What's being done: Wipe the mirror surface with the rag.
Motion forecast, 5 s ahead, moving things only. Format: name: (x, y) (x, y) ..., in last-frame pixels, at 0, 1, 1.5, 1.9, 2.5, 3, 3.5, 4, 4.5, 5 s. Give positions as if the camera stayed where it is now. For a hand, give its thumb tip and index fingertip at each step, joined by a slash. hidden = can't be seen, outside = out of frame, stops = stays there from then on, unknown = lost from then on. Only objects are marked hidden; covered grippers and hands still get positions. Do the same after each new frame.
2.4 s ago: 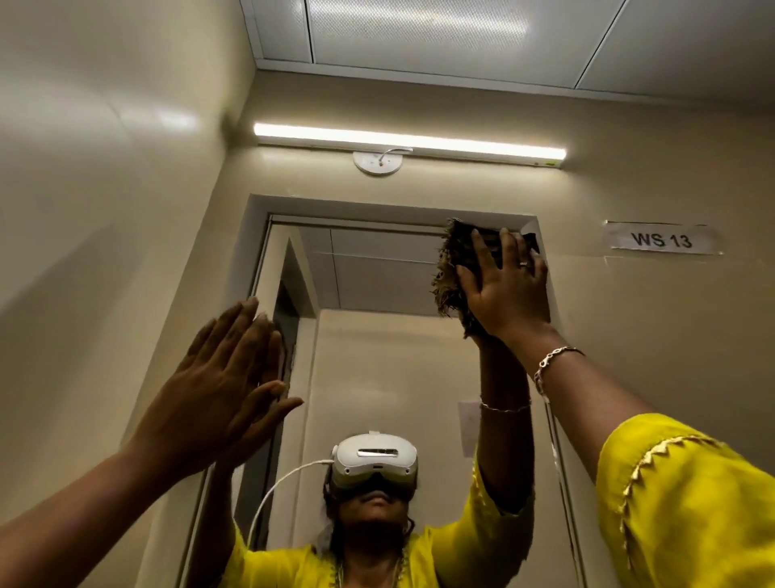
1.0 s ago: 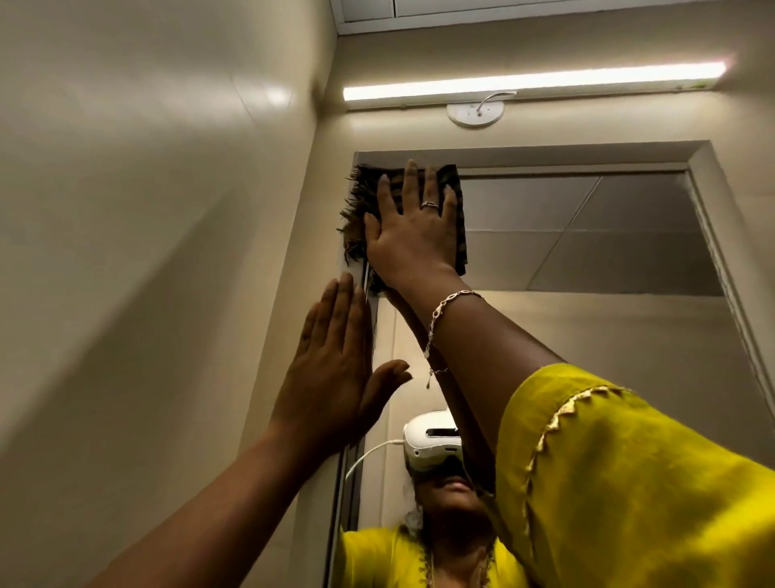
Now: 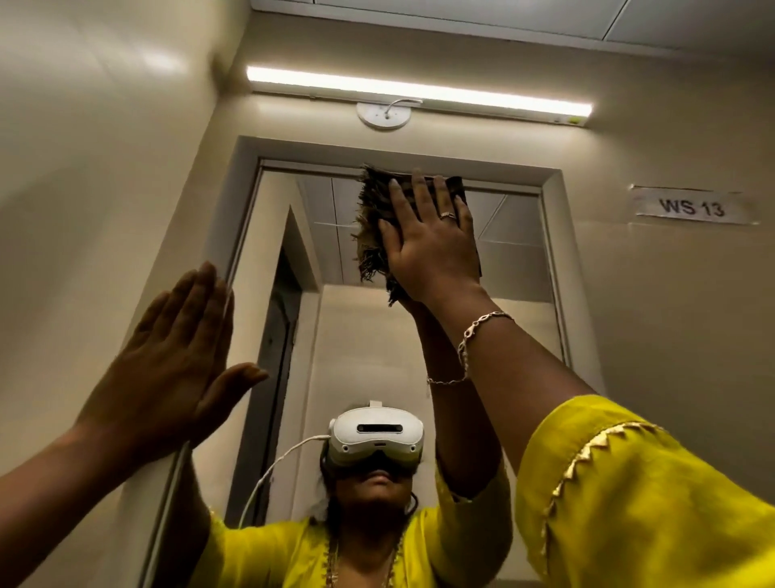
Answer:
dark checkered fringed rag: (418, 233) (487, 252) (336, 240) (283, 236) (362, 258) (483, 269) (513, 279) (384, 283) (275, 271) (319, 290)
left hand: (259, 359)/(226, 284) (249, 353)/(218, 281) (250, 353)/(214, 277) (247, 353)/(217, 279) (256, 360)/(218, 282) (268, 354)/(219, 285) (268, 353)/(221, 285) (261, 352)/(218, 286) (244, 342)/(210, 280) (258, 350)/(215, 287)
right hand: (384, 219)/(394, 175) (457, 238)/(484, 199) (296, 220)/(327, 179) (239, 221)/(265, 175) (325, 246)/(344, 200) (454, 260)/(468, 215) (482, 264)/(504, 223) (345, 266)/(380, 222) (226, 260)/(256, 206) (277, 280)/(299, 232)

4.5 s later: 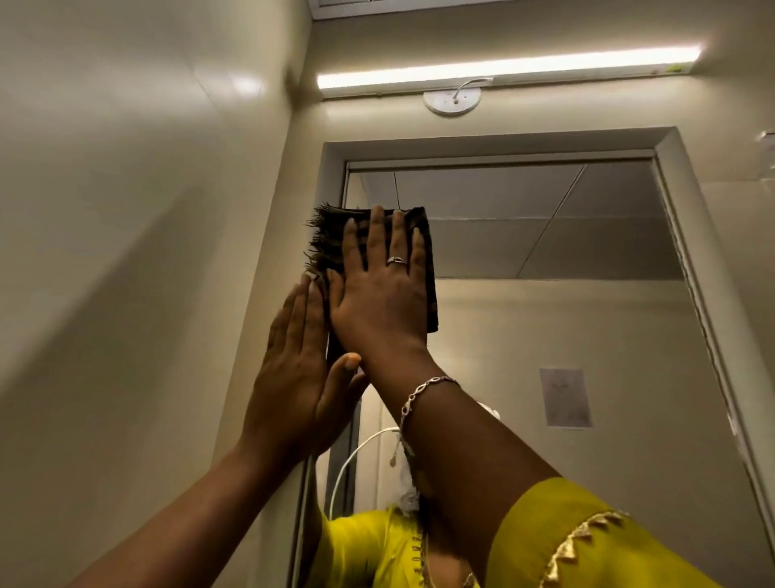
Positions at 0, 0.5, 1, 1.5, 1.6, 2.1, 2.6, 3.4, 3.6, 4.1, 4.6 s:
dark checkered fringed rag: (373, 269) (418, 285) (547, 293) (642, 298) (646, 300) (529, 313) (389, 305) (466, 328) (528, 338) (652, 341) (647, 360)
left hand: (362, 339)/(318, 282) (374, 346)/(322, 288) (374, 361)/(324, 292) (352, 373)/(311, 314) (363, 369)/(314, 305) (381, 354)/(324, 291) (353, 345)/(317, 284) (380, 350)/(320, 291) (377, 349)/(319, 293) (350, 369)/(308, 315) (377, 364)/(323, 301)
right hand: (329, 262)/(351, 208) (380, 277)/(393, 228) (507, 286)/(515, 236) (607, 282)/(615, 233) (609, 284)/(622, 235) (484, 299)/(514, 254) (340, 293)/(369, 243) (425, 330)/(439, 276) (490, 333)/(496, 283) (615, 331)/(618, 276) (594, 344)/(625, 291)

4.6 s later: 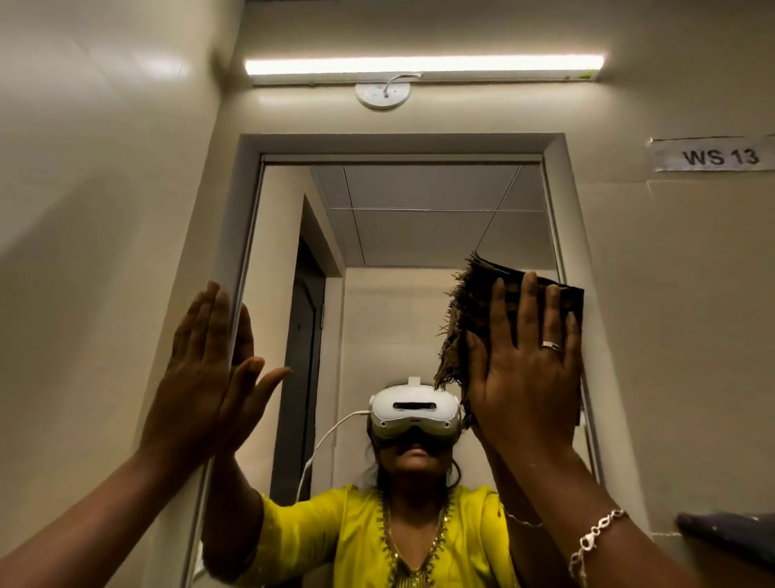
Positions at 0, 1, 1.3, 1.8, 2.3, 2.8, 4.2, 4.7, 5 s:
dark checkered fringed rag: (517, 343) (279, 336) (285, 358) (403, 362) (516, 364) (529, 372) (292, 417) (442, 440) (518, 446)
left hand: (277, 352)/(232, 293) (228, 350)/(217, 294) (233, 350)/(214, 296) (271, 362)/(223, 305) (272, 391)/(226, 327) (272, 424)/(224, 354) (221, 426)/(204, 355) (269, 428)/(215, 359) (270, 435)/(216, 366)
right hand: (474, 330)/(505, 283) (232, 340)/(264, 287) (244, 352)/(270, 308) (364, 366)/(382, 307) (483, 355)/(498, 299) (492, 361)/(527, 313) (251, 427)/(275, 360) (404, 445)/(414, 379) (484, 444)/(492, 378)

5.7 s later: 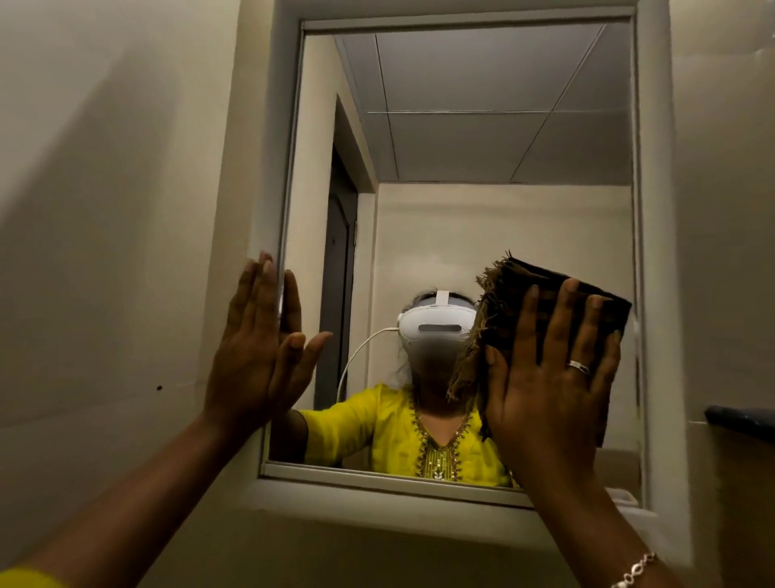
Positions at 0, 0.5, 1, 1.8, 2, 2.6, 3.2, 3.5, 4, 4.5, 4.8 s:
dark checkered fringed rag: (547, 349) (397, 343) (328, 335) (456, 378) (514, 388) (593, 389) (474, 405) (366, 392) (321, 412) (366, 419) (422, 438)
left hand: (323, 332)/(277, 266) (314, 325)/(277, 264) (274, 324)/(259, 263) (324, 342)/(268, 267) (324, 342)/(269, 269) (324, 350)/(262, 283) (317, 372)/(261, 307) (283, 370)/(260, 304) (277, 385)/(260, 315) (295, 386)/(258, 320) (307, 400)/(258, 331)
right hand: (496, 341)/(542, 289) (349, 342)/(389, 287) (282, 344)/(314, 282) (416, 383)/(434, 319) (472, 383)/(489, 322) (544, 382)/(572, 319) (416, 405)/(468, 347) (309, 397)/(355, 338) (273, 431)/(295, 363) (340, 454)/(324, 391) (426, 469)/(382, 430)

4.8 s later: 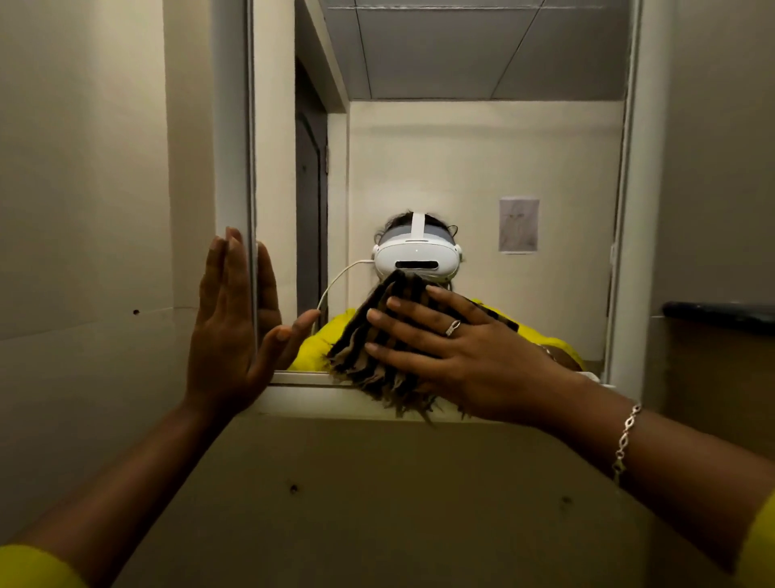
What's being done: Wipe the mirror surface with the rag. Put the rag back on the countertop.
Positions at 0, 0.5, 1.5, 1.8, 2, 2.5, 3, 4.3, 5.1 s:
dark checkered fringed rag: (412, 339) (528, 377) (611, 375) (655, 368) (638, 369) (564, 418) (486, 520) (548, 550) outside
right hand: (416, 367)/(373, 335) (521, 385)/(485, 375) (645, 372)/(614, 365) (677, 330)/(648, 319) (673, 318)/(644, 309) (603, 373)/(542, 360) (531, 400)/(486, 388) (532, 459)/(497, 387) outside

